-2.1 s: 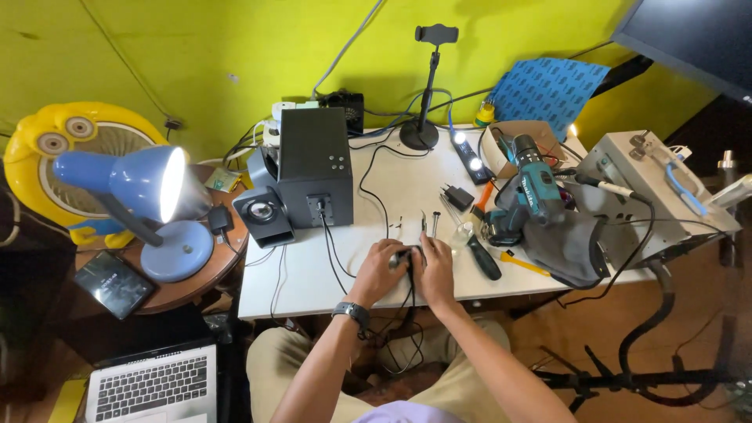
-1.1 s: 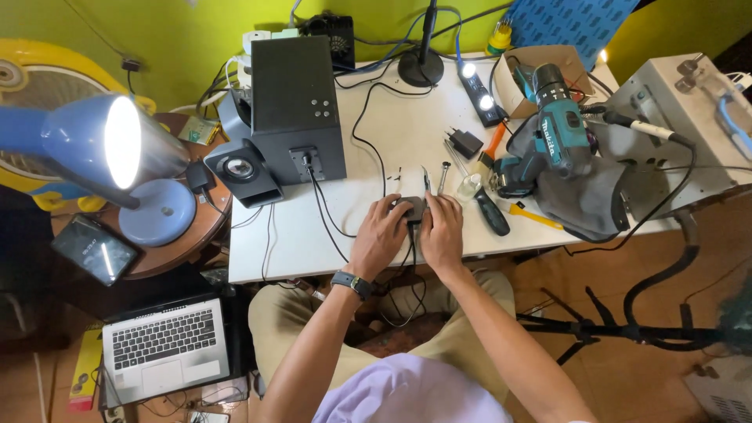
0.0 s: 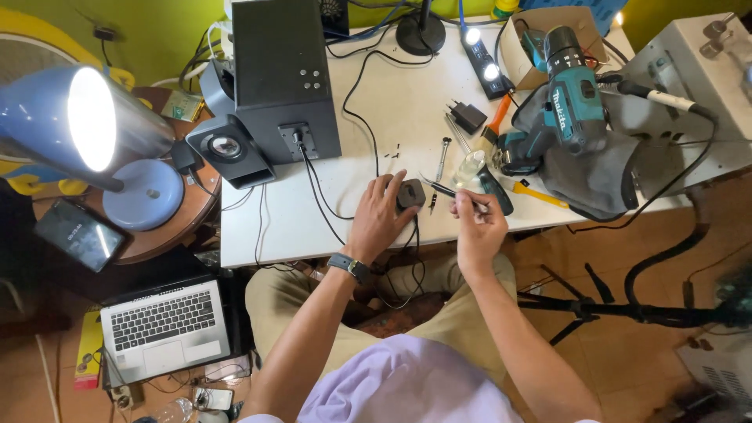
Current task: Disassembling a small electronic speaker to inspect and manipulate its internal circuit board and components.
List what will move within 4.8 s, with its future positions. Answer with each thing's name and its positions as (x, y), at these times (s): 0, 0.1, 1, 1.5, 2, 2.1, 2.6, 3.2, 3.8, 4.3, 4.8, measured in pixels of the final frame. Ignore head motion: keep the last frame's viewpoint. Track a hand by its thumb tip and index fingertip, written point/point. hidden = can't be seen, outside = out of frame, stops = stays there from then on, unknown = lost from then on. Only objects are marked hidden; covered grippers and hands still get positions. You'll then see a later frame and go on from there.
small black plastic controller housing: (408, 196) (413, 188) (412, 200) (410, 206) (412, 207) (412, 208) (418, 224) (417, 229) (412, 224) (394, 206) (370, 191)
black square cover plate: (410, 193) (414, 184) (413, 197) (411, 202) (413, 203) (413, 204) (421, 224) (418, 229) (416, 224) (399, 208) (386, 197)
metal tweezers: (452, 194) (472, 194) (472, 199) (456, 205) (446, 219) (444, 222) (460, 203) (452, 200) (449, 193) (457, 176) (418, 171)
black controller cable: (415, 235) (421, 229) (394, 244) (392, 251) (393, 252) (391, 254) (383, 267) (379, 270) (376, 270) (370, 251) (363, 241)
left hand: (415, 206)/(406, 176) (421, 201)/(407, 169) (392, 187)/(427, 195) (391, 191)/(416, 204) (394, 190)/(415, 207) (395, 187)/(413, 208) (400, 194)/(425, 226) (403, 201)/(429, 231) (403, 201)/(423, 221) (390, 203)/(404, 205) (380, 200)/(377, 194)
right hand: (461, 195)/(460, 194) (491, 190)/(486, 194) (452, 197)/(461, 187) (438, 203)/(440, 193) (429, 212)/(427, 207) (427, 214)/(421, 210) (439, 206)/(450, 198) (435, 206)/(444, 199) (435, 207)/(441, 196) (447, 183)/(454, 172) (422, 189)/(425, 187)

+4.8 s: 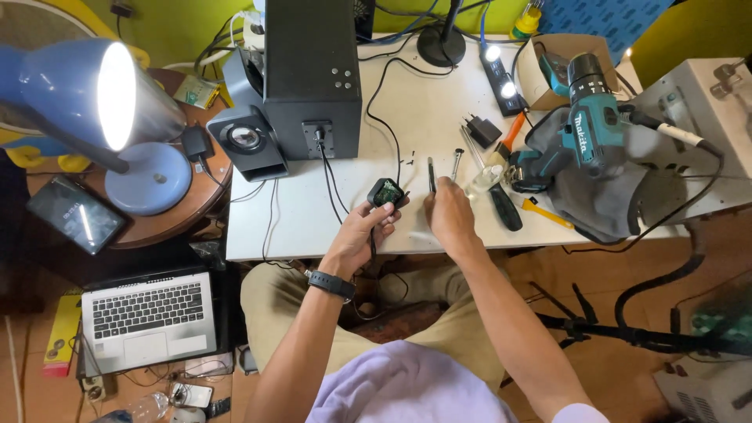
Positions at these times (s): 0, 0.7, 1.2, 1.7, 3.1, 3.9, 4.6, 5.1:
small black plastic controller housing: (385, 194) (387, 184) (378, 181) (384, 184) (408, 177) (405, 183) stops
black square cover plate: (401, 201) (410, 188) (431, 138) stops
small green and tan circuit board: (385, 194) (389, 183) (379, 179) (385, 183) (408, 176) (405, 182) stops
black controller cable: (374, 243) (377, 238) (371, 229) (374, 232) (390, 233) stops
left hand: (395, 203)/(391, 197) (387, 182)/(394, 187) (360, 173)/(399, 178) (368, 177)/(389, 189) (398, 204)/(397, 182) (400, 201)/(389, 163) (393, 198)/(387, 167) (390, 199)/(388, 171)
right hand: (433, 196)/(435, 194) (408, 206)/(419, 172) (429, 157)/(446, 131) (396, 191)/(405, 165) (408, 194)/(426, 165) (406, 197)/(416, 175) (436, 189)/(435, 168) (436, 186)/(441, 172)

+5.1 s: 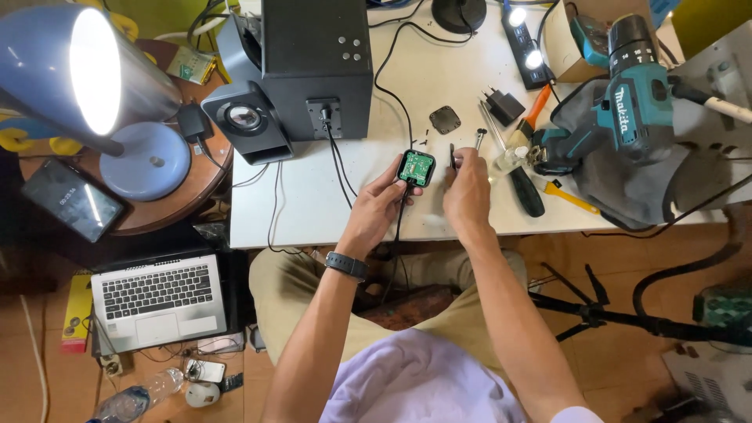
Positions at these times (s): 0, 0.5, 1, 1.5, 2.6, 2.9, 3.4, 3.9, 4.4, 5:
small green and tan circuit board: (416, 168) (418, 168) (420, 170) (409, 184) (417, 169) stops
metal tweezers: (452, 157) (478, 153) (474, 153) (475, 163) (460, 180) (466, 167) (470, 163) (468, 163) (464, 172) (467, 157)
left hand: (403, 186)/(401, 155) (404, 185)/(401, 156) (405, 186)/(402, 153) (397, 193)/(402, 160) (407, 186)/(410, 170) stops
right hand: (452, 171)/(458, 156) (469, 158)/(487, 138) (463, 155)/(472, 145) (470, 164)/(482, 155) (447, 172)/(455, 172) (453, 163)/(464, 162) (459, 162)/(468, 158) (454, 163)/(465, 160) (445, 166)/(455, 165) (453, 156)/(462, 152)

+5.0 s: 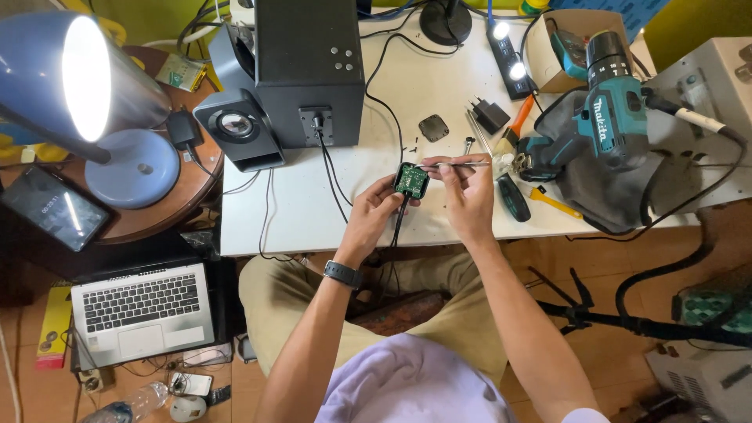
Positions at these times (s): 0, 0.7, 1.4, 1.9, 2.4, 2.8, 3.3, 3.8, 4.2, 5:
small black plastic controller housing: (411, 182) (409, 182) (412, 187) (415, 190) (413, 188) (407, 180) (401, 174) (398, 175) (393, 171) (402, 179)
small green and tan circuit board: (411, 181) (410, 182) (414, 187) (417, 190) (417, 190) (405, 183) (401, 179) (428, 180) (425, 169) (435, 175)
metal tweezers: (458, 165) (447, 167) (449, 153) (450, 154) (451, 154) (478, 138) (435, 176) hidden hidden hidden
black controller cable: (397, 230) (398, 229) (409, 234) (411, 235) (413, 234) (409, 231) (409, 227) (417, 230) (415, 226) (426, 230)
left hand: (404, 195)/(405, 173) (403, 197)/(403, 176) (406, 209)/(403, 162) (408, 210)/(405, 162) (409, 210)/(405, 162) (407, 201)/(393, 160) (405, 195)/(382, 158) (408, 196)/(378, 159) (394, 189)/(372, 157) (398, 197)/(396, 158)
right hand: (444, 163)/(453, 159) (433, 165)/(440, 160) (436, 157)/(442, 151) (438, 159)/(444, 152) (440, 158)/(446, 149) (466, 153)/(472, 142) (423, 191)/(427, 182) (426, 200)/(423, 184) (423, 187)/(421, 180) (436, 197)/(434, 184)

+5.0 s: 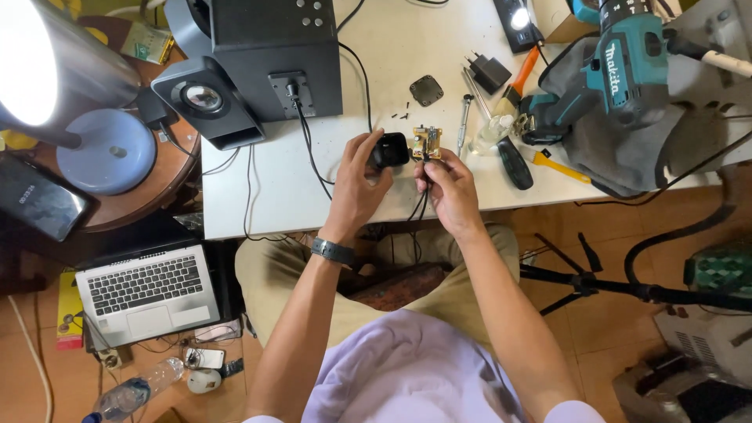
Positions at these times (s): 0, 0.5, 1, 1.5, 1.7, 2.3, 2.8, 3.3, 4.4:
small green and tan circuit board: (427, 143) (412, 149) (406, 152) (406, 153) (404, 152) (404, 152) (412, 156) (407, 157) (405, 157)
left hand: (387, 171)/(382, 128) (387, 166)/(386, 125) (401, 174)/(394, 136) (400, 174)/(392, 138) (397, 173)/(389, 138) (396, 172)/(392, 136) (398, 174)/(402, 140) (407, 176)/(398, 141) (392, 166)/(391, 148)

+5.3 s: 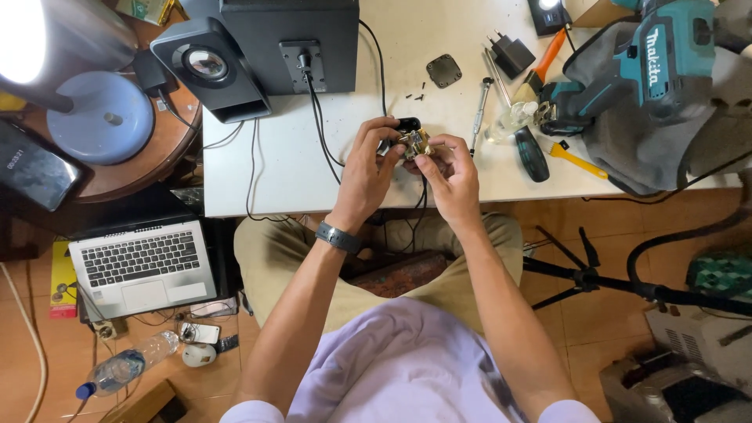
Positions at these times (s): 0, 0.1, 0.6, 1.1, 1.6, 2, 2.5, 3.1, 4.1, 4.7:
small black plastic controller housing: (405, 127) (406, 127) (406, 128) (407, 130) (408, 133) (409, 131) (408, 132) (407, 133) (417, 139) (417, 139)
small green and tan circuit board: (416, 143) (416, 144) (418, 145) (432, 145) (468, 165) (468, 171) (481, 192) (489, 134) (542, 131) (542, 168)
black controller cable: (423, 197) (423, 198) (423, 198) (433, 198) (437, 220) (438, 229) (450, 245) (466, 193) (502, 213) (516, 264)
left hand: (402, 143)/(398, 137) (403, 143)/(398, 136) (401, 142)/(402, 135) (402, 140)/(404, 137) (402, 142)/(405, 136) (406, 142)/(405, 135) (408, 143)/(405, 134) (403, 146)/(403, 134) (357, 169)/(376, 180) (368, 256)/(370, 214)
right hand: (419, 154)/(429, 140) (419, 156)/(430, 141) (420, 159)/(434, 140) (437, 159)/(445, 141) (480, 184)/(490, 143) (487, 187)/(497, 153) (479, 220)/(505, 179) (497, 153)/(512, 110) (547, 156)/(579, 119) (555, 197)/(572, 139)

